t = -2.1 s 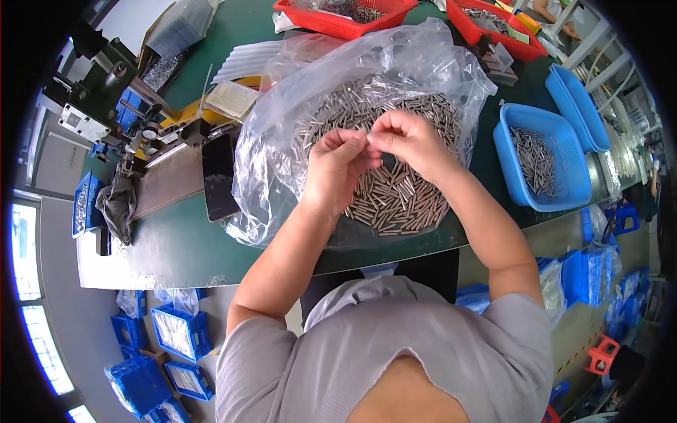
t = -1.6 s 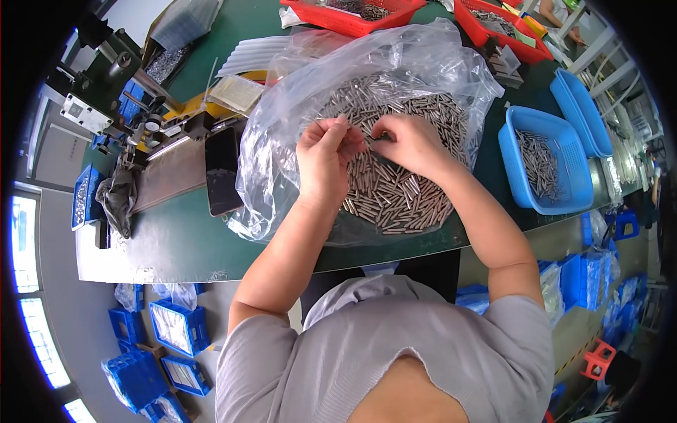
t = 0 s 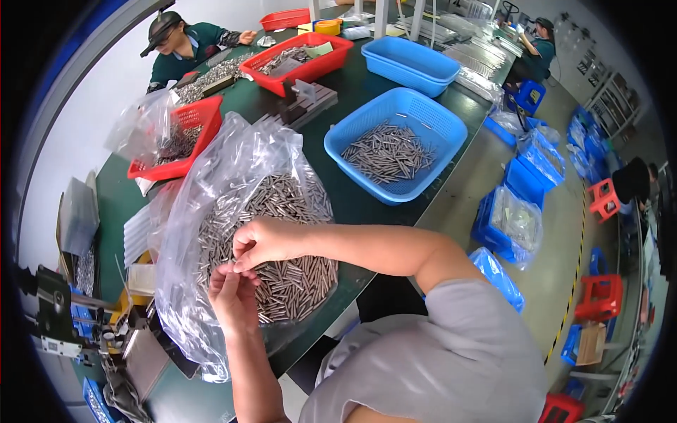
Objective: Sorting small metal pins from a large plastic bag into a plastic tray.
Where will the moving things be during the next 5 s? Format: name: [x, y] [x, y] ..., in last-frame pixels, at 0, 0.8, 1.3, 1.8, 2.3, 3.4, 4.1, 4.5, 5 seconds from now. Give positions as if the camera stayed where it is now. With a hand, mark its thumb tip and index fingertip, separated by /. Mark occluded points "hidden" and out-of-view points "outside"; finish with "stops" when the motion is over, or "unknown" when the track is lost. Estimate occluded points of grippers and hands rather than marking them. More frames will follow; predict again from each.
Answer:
left hand: [230, 268]/[233, 266] [217, 264]/[221, 265] [235, 259]/[239, 260] [229, 260]/[234, 261] [218, 260]/[223, 263] [221, 259]/[227, 260] [238, 258]/[243, 259] [245, 257]/[248, 259] [236, 260]/[240, 257]
right hand: [240, 267]/[247, 263] [260, 258]/[261, 251] [254, 251]/[256, 245] [240, 245]/[245, 240] [270, 262]/[268, 254] [273, 251]/[271, 248] [264, 260]/[265, 257] [267, 263]/[270, 263] [245, 255]/[249, 250]

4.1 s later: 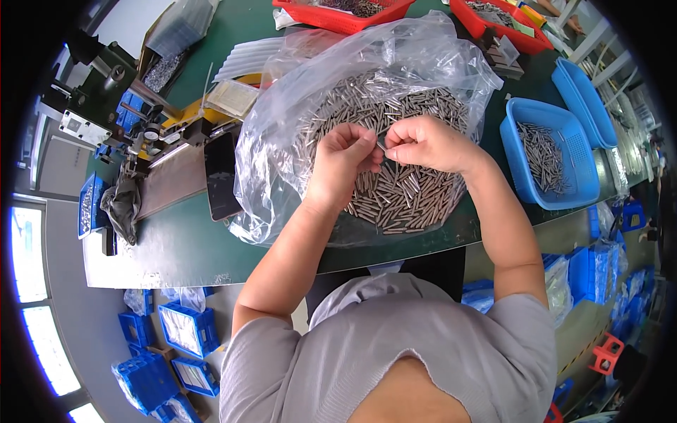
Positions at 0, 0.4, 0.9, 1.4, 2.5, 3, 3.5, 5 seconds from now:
small metal pin: [382, 148] [388, 154] [377, 134] [502, 110] hidden hidden hidden hidden
small metal pin: hidden hidden hidden hidden hidden [394, 154] [379, 150] hidden
left hand: [369, 133]/[372, 138] [378, 137]/[378, 141] [364, 133]/[370, 134] [353, 133]/[356, 136] [367, 130]/[370, 136] [385, 140]/[384, 145] [373, 147]/[378, 148] [378, 139]/[382, 144]
right hand: [392, 154]/[393, 152] [398, 158]/[399, 161] [381, 136]/[384, 134] [510, 115]/[513, 113] [404, 151]/[406, 145] [403, 158]/[407, 155] [387, 154]/[394, 153] [409, 147]/[410, 147]

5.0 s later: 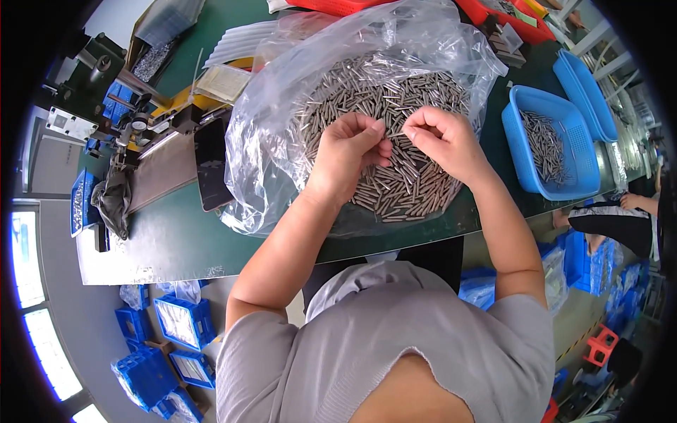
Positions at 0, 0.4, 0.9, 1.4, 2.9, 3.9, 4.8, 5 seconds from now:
small metal pin: [398, 134] [392, 134] [392, 132] [437, 93] hidden hidden hidden hidden
left hand: [377, 124]/[381, 128] [379, 124]/[380, 129] [383, 125]/[387, 132] [365, 113]/[365, 118] [389, 128]/[386, 136] [352, 106]/[353, 113] [376, 121]/[376, 128] [378, 122]/[378, 130]
right hand: [410, 131]/[410, 132] [407, 132]/[409, 131] [401, 135]/[401, 134] [447, 92]/[441, 94] [402, 140]/[406, 139] [379, 153]/[381, 145] [407, 123]/[400, 124] [409, 120]/[398, 118]

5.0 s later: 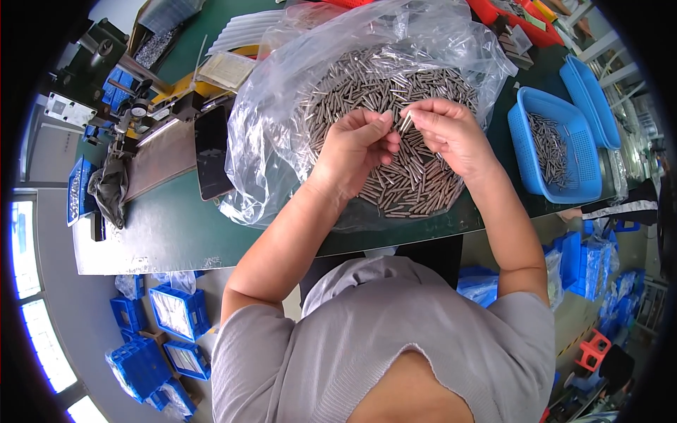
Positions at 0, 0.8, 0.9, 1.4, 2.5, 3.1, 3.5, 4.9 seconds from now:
small metal pin: [404, 122] [399, 123] [399, 123] [404, 125] [399, 122] [418, 118] [528, 98] hidden
left hand: [385, 115]/[385, 123] [384, 116]/[391, 123] [382, 115]/[390, 121] [386, 121]/[391, 121] [394, 124]/[398, 120] [396, 122]/[400, 121] [363, 111]/[366, 109] [382, 115]/[389, 116]
right hand: [417, 114]/[405, 112] [414, 121]/[409, 116] [416, 123]/[412, 118] [419, 121]/[417, 119] [419, 123]/[411, 117] [426, 115]/[418, 113] [540, 103]/[538, 100] [413, 119]/[412, 113]

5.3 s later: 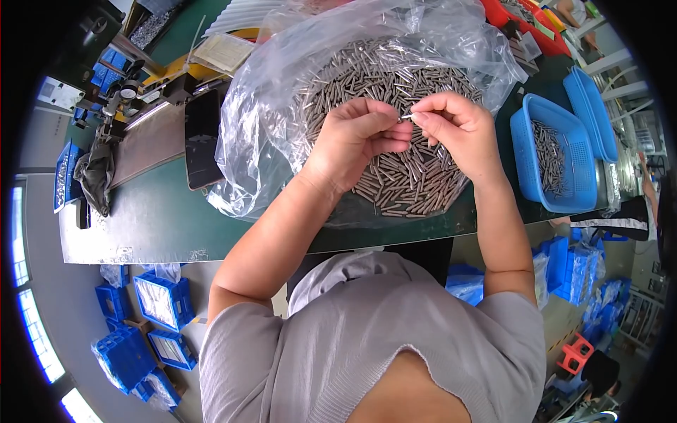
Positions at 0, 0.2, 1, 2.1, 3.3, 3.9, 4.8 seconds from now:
left hand: [389, 112]/[394, 113] [393, 115]/[402, 116] [362, 93]/[366, 94] [384, 106]/[391, 108] [363, 97]/[367, 98] [353, 99]/[357, 98] [381, 109]/[390, 109]
right hand: [420, 117]/[417, 111] [414, 116]/[413, 115] [423, 107]/[416, 106] [417, 123]/[422, 141] [421, 108]/[416, 107] [397, 116]/[398, 115] [416, 102]/[411, 99]

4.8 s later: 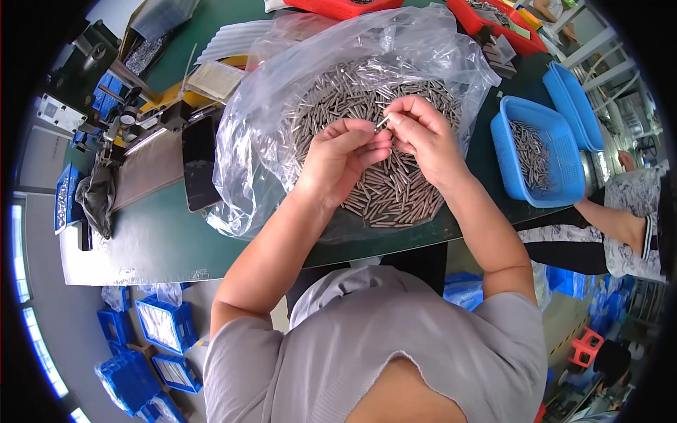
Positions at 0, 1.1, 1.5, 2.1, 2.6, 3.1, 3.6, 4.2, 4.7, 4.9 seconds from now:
left hand: [363, 127]/[372, 126] [346, 116]/[349, 115] [359, 122]/[363, 124] [371, 130]/[375, 130] [356, 121]/[359, 123] [353, 122]/[357, 122] [367, 132]/[375, 130] [371, 136]/[379, 133] [370, 133]/[379, 129] [369, 132]/[377, 128]
right hand: [395, 117]/[390, 114] [397, 160]/[391, 148] [397, 124]/[399, 124] [392, 128]/[393, 128] [428, 96]/[420, 106] [386, 149]/[393, 144] [392, 119]/[389, 119] [397, 116]/[393, 115] stops

